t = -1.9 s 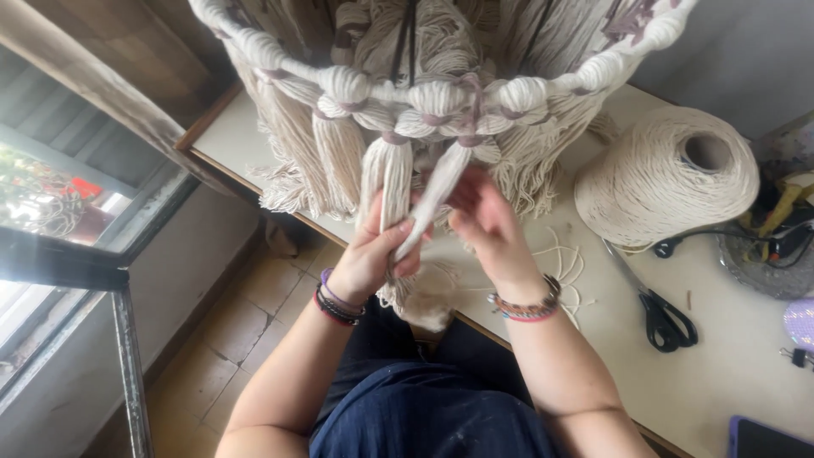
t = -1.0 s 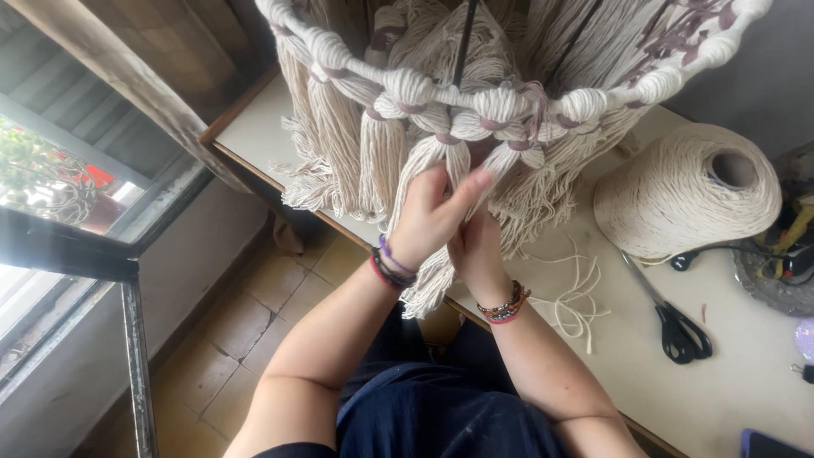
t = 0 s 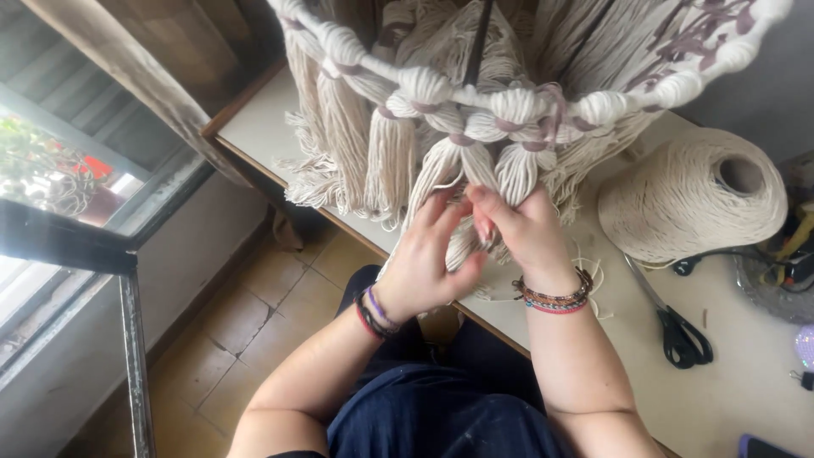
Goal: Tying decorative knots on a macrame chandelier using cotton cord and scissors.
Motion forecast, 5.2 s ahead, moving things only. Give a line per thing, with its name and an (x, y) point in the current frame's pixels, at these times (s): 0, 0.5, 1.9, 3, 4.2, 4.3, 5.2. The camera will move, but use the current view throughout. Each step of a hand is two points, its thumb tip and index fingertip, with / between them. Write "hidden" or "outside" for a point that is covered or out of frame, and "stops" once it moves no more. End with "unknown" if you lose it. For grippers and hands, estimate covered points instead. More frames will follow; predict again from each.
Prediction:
cream macrame chandelier: (477, 109) (479, 109) (455, 109) (466, 102) (478, 110) stops
short piece of cotton cord: hidden hidden (579, 263) (533, 198) (500, 223) (495, 220) (504, 211)
left hand: (484, 256)/(476, 207) (394, 174)/(379, 200) (518, 202)/(491, 219) (487, 225)/(452, 217) (502, 223)/(514, 246) (492, 216)/(500, 230) (505, 230)/(497, 223)
right hand: (472, 184)/(483, 228) (484, 180)/(463, 194) (590, 263)/(599, 250) (538, 198)/(538, 197) (513, 236)/(535, 241) (509, 234)/(540, 235) (516, 211)/(498, 221)

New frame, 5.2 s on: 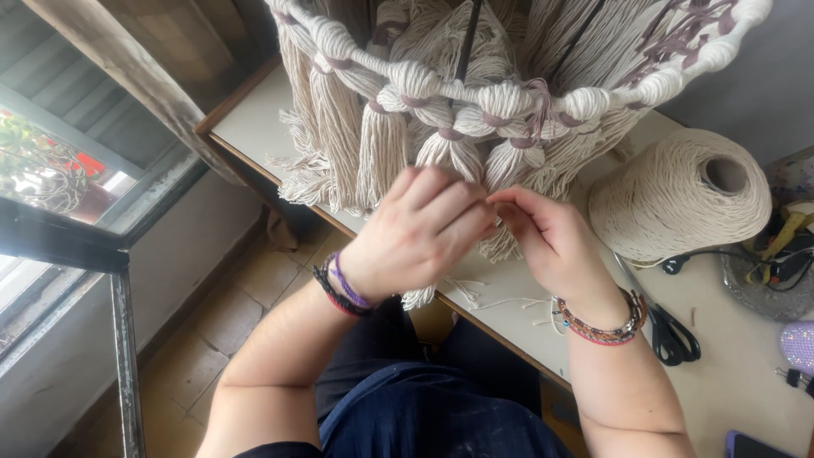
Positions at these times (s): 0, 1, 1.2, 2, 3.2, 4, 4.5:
short piece of cotton cord: (490, 204) (485, 190) (474, 186) (473, 183) (493, 178) stops
left hand: (489, 221)/(482, 215) (475, 190)/(482, 186) (459, 201)/(444, 182) (464, 178)/(465, 182) (448, 176)/(465, 196) (440, 180)/(459, 196) (465, 181)/(477, 195)
right hand: (502, 204)/(485, 214) (505, 185)/(493, 199) (488, 176)/(481, 180) (495, 173)/(489, 176) (551, 180)/(557, 176) (524, 176)/(518, 180) (526, 177)/(517, 182)

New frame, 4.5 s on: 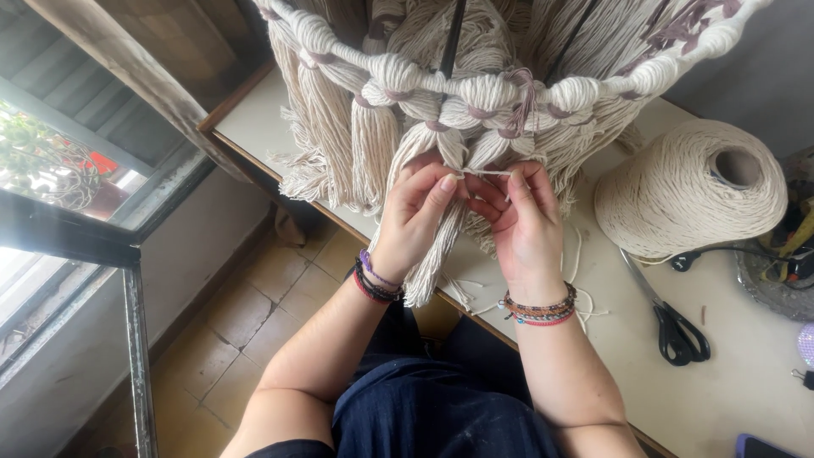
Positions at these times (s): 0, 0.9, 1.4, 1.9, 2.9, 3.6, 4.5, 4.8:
short piece of cotton cord: (478, 172) (479, 171) (481, 166) (491, 177) (473, 173) (479, 178) (495, 187) (495, 192)
left hand: (452, 178)/(466, 192) (424, 164)/(443, 176) (409, 162)/(428, 176) (402, 176)/(414, 206) (457, 174)/(434, 182) (428, 206)/(426, 208) (497, 180)/(484, 175) (479, 185)/(505, 171)
right hand: (519, 174)/(510, 179) (527, 171)/(529, 187) (545, 165)/(549, 183) (580, 164)/(559, 182) (490, 173)/(518, 190) (504, 187)/(490, 194) (498, 191)/(486, 197) (502, 197)/(487, 194)

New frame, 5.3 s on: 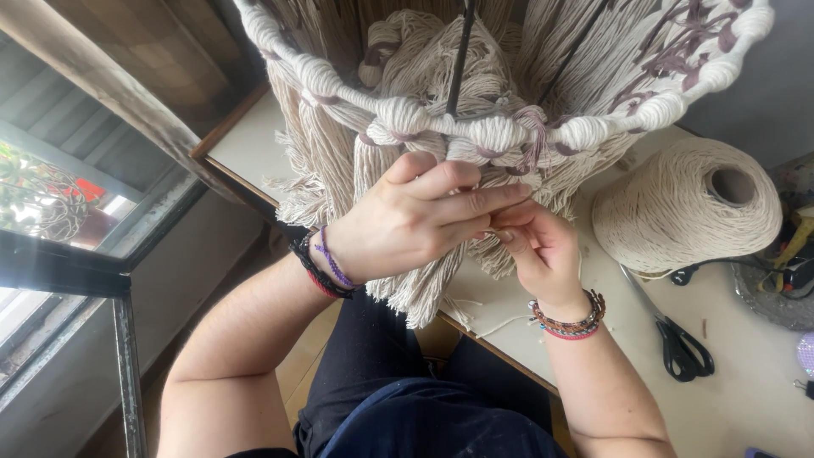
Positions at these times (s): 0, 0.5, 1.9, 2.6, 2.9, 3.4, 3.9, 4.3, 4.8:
cream macrame chandelier: (458, 125) (458, 125) (473, 107) (476, 100) (466, 110) (451, 119) (436, 121) (447, 123) (438, 116)
short piece of cotton cord: (491, 229) (469, 202) hidden hidden hidden hidden hidden hidden hidden
left hand: (488, 215)/(488, 211) (417, 200)/(415, 195) (527, 90)/(500, 67) (458, 182)/(461, 168) (409, 190)/(417, 175) (420, 202)/(409, 181) (399, 191)/(394, 186) (361, 203)/(361, 183) (421, 213)/(407, 174)
right hand: (503, 231)/(495, 227) (527, 207)/(519, 214) (551, 185)/(553, 163) (508, 159)/(493, 171) (460, 181)/(446, 183) (392, 174)/(430, 146) (430, 191)/(449, 160) (428, 205)/(447, 229) (438, 170)/(467, 154)

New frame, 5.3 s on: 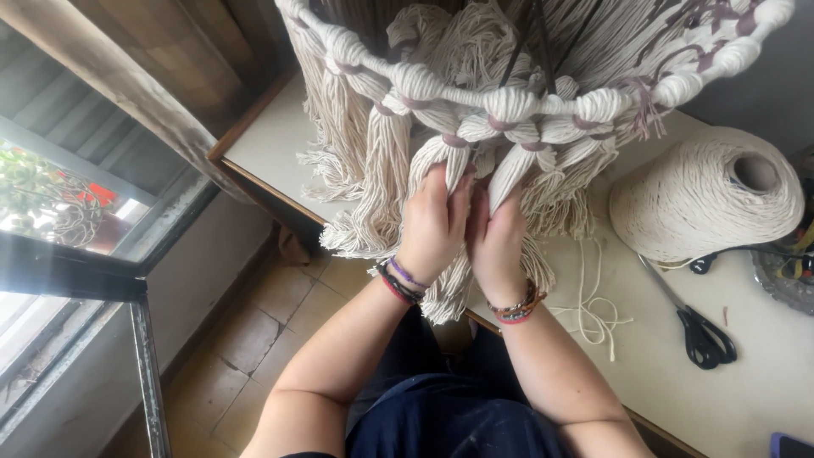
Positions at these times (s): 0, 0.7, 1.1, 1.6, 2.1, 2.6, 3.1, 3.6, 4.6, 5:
long piece of cotton cord: (591, 303) (591, 303) (591, 303) (591, 303) (591, 303) (577, 295) (614, 266) (544, 209) (560, 172) (553, 160)
left hand: (468, 185)/(457, 179) (425, 205)/(445, 228) (505, 176)/(490, 184) (512, 192)/(510, 221) (492, 192)/(493, 210) (509, 216)/(490, 236) (517, 216)/(502, 236) (503, 228)/(507, 227) (428, 174)/(409, 181) (443, 147)/(447, 161)
right hand: (483, 185)/(498, 173) (484, 213)/(474, 205) (478, 202)/(502, 189) (489, 281)/(494, 252) (539, 293)/(543, 253) (587, 271)/(597, 270) (669, 226)/(670, 226) (566, 198)/(567, 192) (571, 177)/(571, 173) (611, 171)/(606, 171)

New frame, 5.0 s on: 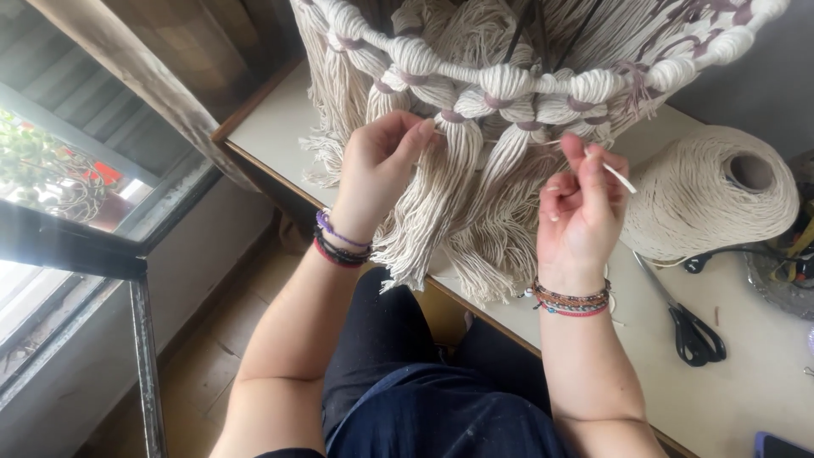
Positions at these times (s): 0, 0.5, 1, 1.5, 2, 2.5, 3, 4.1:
long piece of cotton cord: (541, 144) (486, 200) (466, 172) (464, 145) (485, 149) (473, 152) (465, 154) (472, 142)
left hand: (431, 126)/(436, 141) (472, 192)/(484, 219) (480, 208)/(478, 203) (464, 212)/(474, 216) (487, 145)/(498, 138) (487, 200)/(477, 180) (474, 187)/(474, 184) (439, 152)/(451, 167)
right hand: (597, 155)/(592, 155) (486, 221)/(483, 219) (464, 191)/(475, 184) (514, 172)/(500, 182) (493, 181)/(501, 175) (490, 185)/(485, 190) (488, 180)/(486, 183) (511, 169)/(507, 174)

